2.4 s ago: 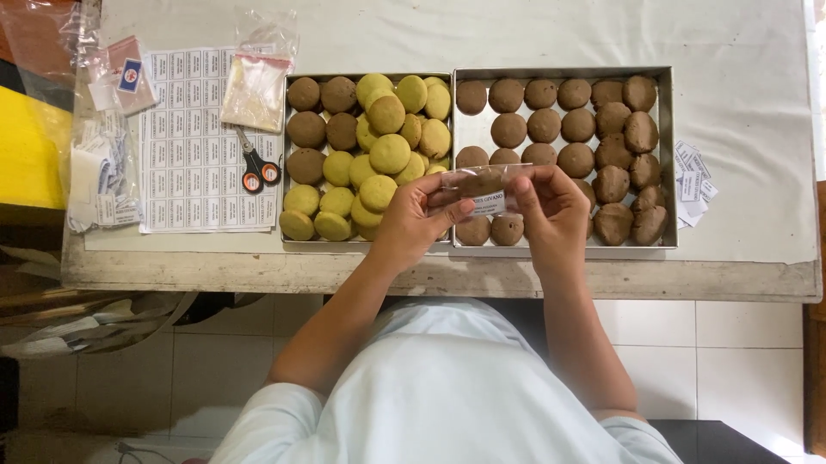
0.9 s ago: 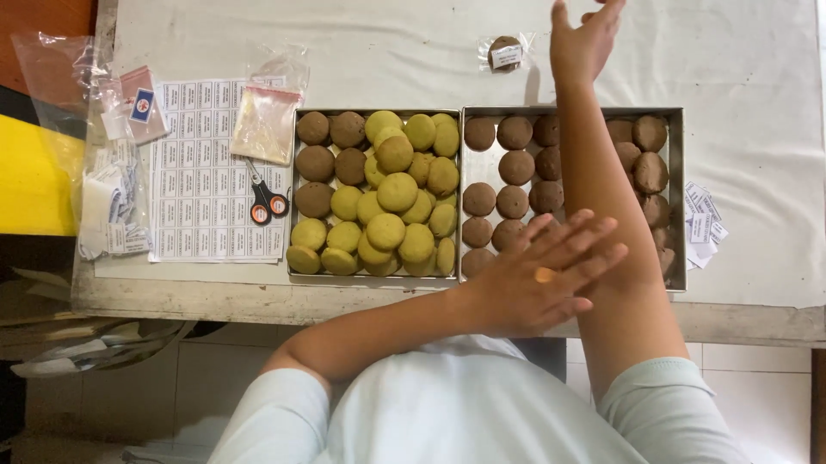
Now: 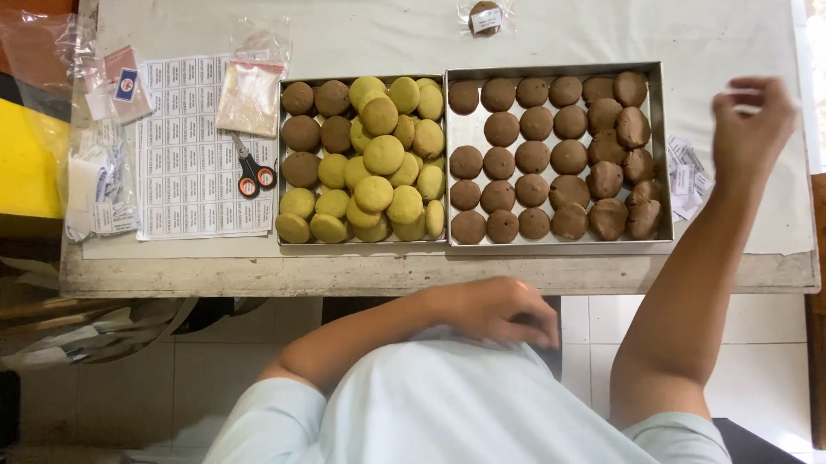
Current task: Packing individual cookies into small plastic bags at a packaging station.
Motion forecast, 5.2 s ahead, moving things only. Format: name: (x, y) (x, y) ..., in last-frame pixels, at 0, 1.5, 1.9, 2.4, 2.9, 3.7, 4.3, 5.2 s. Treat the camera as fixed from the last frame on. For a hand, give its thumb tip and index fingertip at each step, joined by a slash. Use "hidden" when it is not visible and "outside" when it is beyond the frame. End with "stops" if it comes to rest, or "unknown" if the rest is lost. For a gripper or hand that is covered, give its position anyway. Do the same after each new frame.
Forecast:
pack of plastic bags with red strip: (250, 97) (250, 97) (249, 98) (302, 161) (396, 231) (420, 213) (435, 224) (223, 162)
left hand: (544, 344)/(553, 348) (193, 91)/(175, 88) (230, 92)/(218, 88) (270, 127)/(281, 142) (382, 187)/(392, 204) (410, 179)/(421, 198) (460, 241)/(444, 179) (216, 157)/(187, 149)
right hand: (720, 104)/(730, 88) (626, 167)/(633, 161) (609, 168)/(615, 164) (456, 188)/(446, 160) (450, 216)/(455, 229) (453, 194)/(457, 186) (468, 200)/(472, 194) (594, 145)/(597, 144)

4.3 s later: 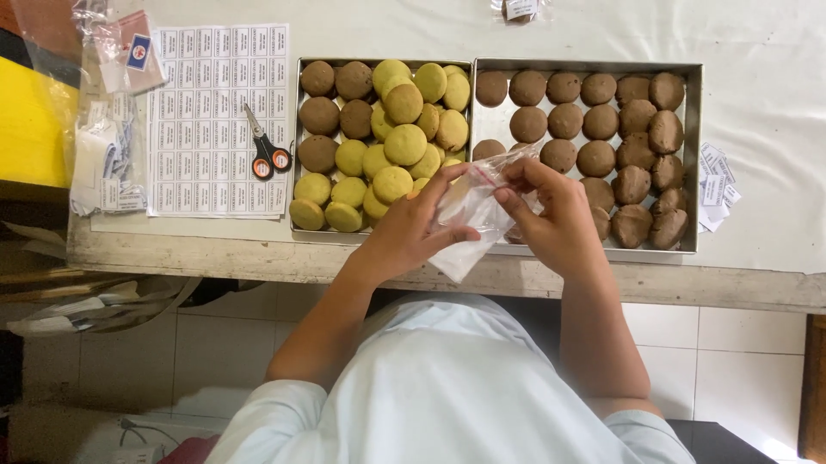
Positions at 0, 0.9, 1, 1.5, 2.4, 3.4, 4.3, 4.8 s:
pack of plastic bags with red strip: (470, 222) (237, 137) (248, 146) (270, 132) stops
thin bunch of clear plastic bags: hidden (587, 159) (589, 159) (523, 181) (246, 141) hidden hidden hidden
small clear plastic bag: hidden hidden hidden hidden hidden (357, 160) (472, 206) (471, 204)
left hand: (483, 237)/(469, 170) (229, 129)/(199, 120) (241, 138)/(209, 124) (381, 176)/(370, 135) (235, 156)/(216, 148) (337, 181)/(324, 163) (474, 195)/(462, 176) (477, 198)/(460, 171)
right hand: (493, 194)/(499, 188) (632, 144)/(635, 143) (631, 146)/(633, 145) (579, 164)/(580, 159) (597, 175)/(616, 154) (558, 169)/(564, 142) (484, 196)/(496, 185) (487, 204)/(486, 192)

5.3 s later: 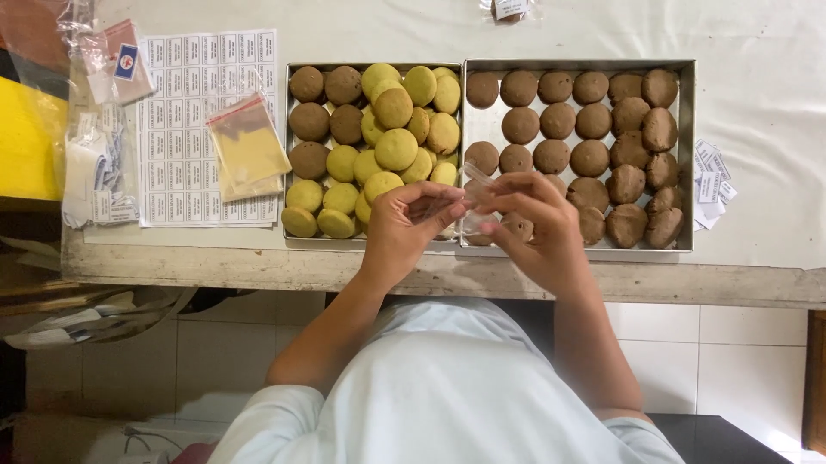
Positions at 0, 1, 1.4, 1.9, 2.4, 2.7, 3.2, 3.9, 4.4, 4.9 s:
small clear plastic bag: (467, 206) (460, 211) (465, 205) (468, 208) (471, 206) (476, 203) (481, 208) (487, 206) (478, 213) (479, 216)
round brown cookie: (659, 130) (665, 131) (668, 111) (579, 156) (588, 149) (597, 156) (518, 188) (493, 206) (476, 221) (477, 230)
left hand: (468, 206)/(465, 191) (451, 215)/(448, 196) (454, 206)/(448, 188) (456, 204)/(450, 187) (459, 206)/(454, 188) (464, 206)/(460, 187) (475, 210)/(471, 187) (479, 212)/(485, 189) (471, 199)/(481, 182) (477, 209)/(483, 180)
right hand: (482, 213)/(486, 202) (659, 145)/(674, 119) (668, 121)/(683, 98) (583, 148)/(587, 139) (579, 160)/(583, 132) (597, 154)/(602, 140) (528, 189)/(540, 171) (498, 202)/(496, 181) (480, 213)/(489, 195) (482, 207)/(487, 200)

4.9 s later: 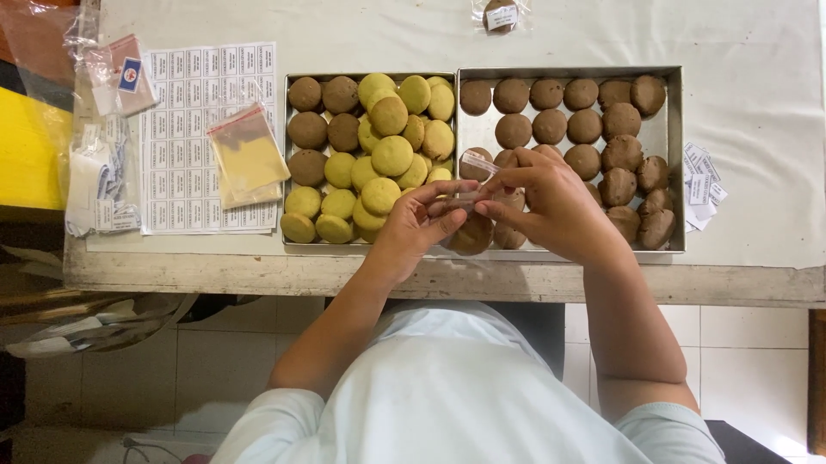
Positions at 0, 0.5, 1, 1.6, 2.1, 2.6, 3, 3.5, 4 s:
small clear plastic bag: (472, 217) (466, 214) (464, 241) (479, 201) (460, 192) (469, 207) (490, 218) (490, 222) (491, 232)
round brown cookie: (470, 229) (452, 231) (456, 251) (469, 214) (447, 206) (461, 215) (483, 226) (486, 231) (488, 242)
small white printed label: hidden hidden hidden hidden hidden (717, 139) (490, 176) (483, 214) (486, 237)
left hand: (470, 209)/(476, 182) (453, 210)/(480, 188) (454, 230)/(476, 223) (450, 208)/(464, 184) (427, 206)/(442, 178) (455, 227)/(449, 200) (472, 238)/(475, 208) (472, 241)/(473, 207) (472, 248)/(477, 209)
right hand: (476, 208)/(480, 201) (514, 205)/(497, 128) (467, 261)/(454, 235) (539, 154)/(556, 112) (688, 194)/(714, 194) (707, 151)/(701, 145) (504, 171)/(503, 170) (492, 221)/(485, 198) (501, 223)/(505, 207)

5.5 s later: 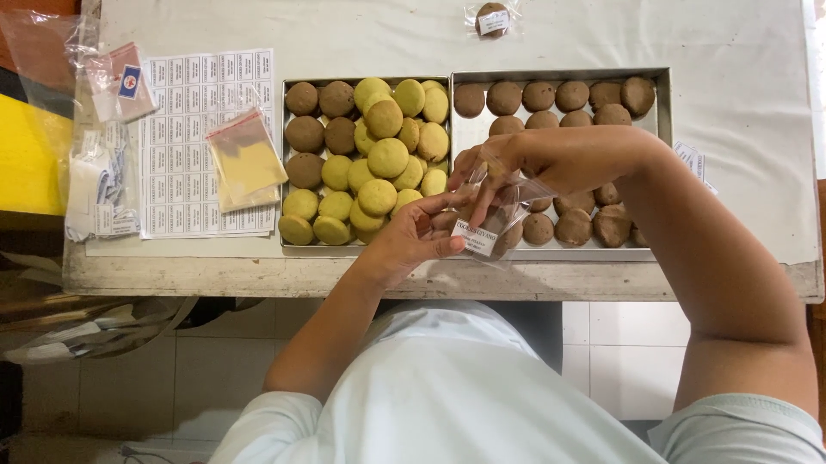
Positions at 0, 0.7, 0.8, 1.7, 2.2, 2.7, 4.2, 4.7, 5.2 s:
small clear plastic bag: (490, 222) (476, 202) (470, 193) (473, 201) (478, 202) (479, 204) (484, 221) (481, 218) (487, 213)
round brown cookie: (483, 231) (470, 208) (466, 200) (472, 206) (475, 207) (479, 208) (484, 220) (482, 216) (489, 210)
small white printed label: (474, 238) (466, 225) (462, 220) (469, 222) (470, 227) (476, 226) (480, 239) (476, 234) (483, 227)
left hand: (471, 244)/(478, 195) (459, 220)/(459, 182) (455, 213)/(454, 175) (452, 191)/(467, 183) (449, 195)/(446, 171) (462, 217)/(472, 181) (464, 203)/(458, 208) (460, 189)/(462, 197) (463, 190)/(458, 197)
right hand: (480, 211)/(459, 231) (519, 158)/(502, 129) (483, 196)/(489, 157) (494, 186)/(502, 193) (511, 179)/(523, 174) (493, 211)/(503, 176) (494, 220)/(518, 182) (512, 193)/(512, 188) (522, 183)/(506, 180)

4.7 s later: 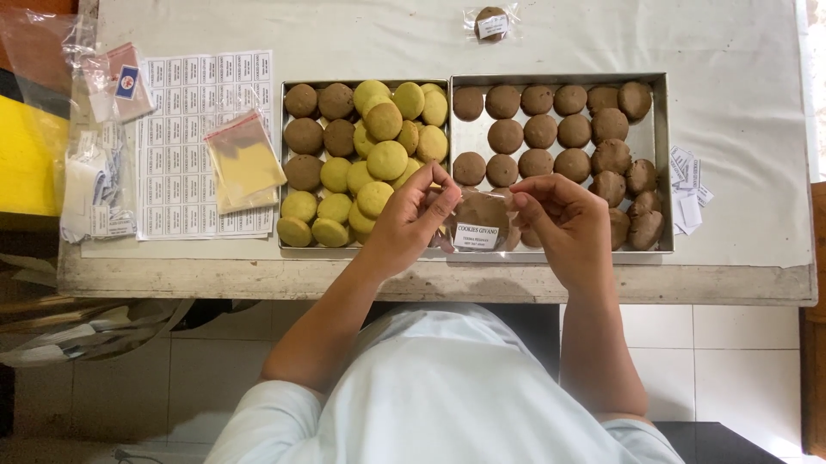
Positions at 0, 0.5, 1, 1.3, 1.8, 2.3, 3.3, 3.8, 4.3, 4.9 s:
small clear plastic bag: (480, 222) (486, 216) (490, 214) (480, 207) (485, 202) (555, 30) stops
round brown cookie: (481, 219) (488, 213) (491, 210) (480, 205) (485, 198) (554, 29) stops
small white printed label: (475, 237) (483, 230) (486, 227) (477, 221) (483, 219) (549, 45) (552, 30) stops
left hand: (460, 193)/(461, 201) (462, 194)/(457, 200) (460, 189)/(453, 202) (454, 181)/(448, 192) (469, 210)/(464, 183) (437, 213)/(442, 196) (274, 162)/(268, 146) (244, 175)/(201, 152) (194, 172)/(194, 166) (178, 171)/(181, 177)
right hand: (511, 196)/(511, 191) (521, 186)/(505, 184) (533, 175)/(527, 187) (514, 189)/(520, 187) (497, 203)/(534, 161) (563, 27)/(577, 21) (651, 9)/outside (687, 167)/(705, 157) (679, 175)/(693, 162) (672, 178)/(684, 167)

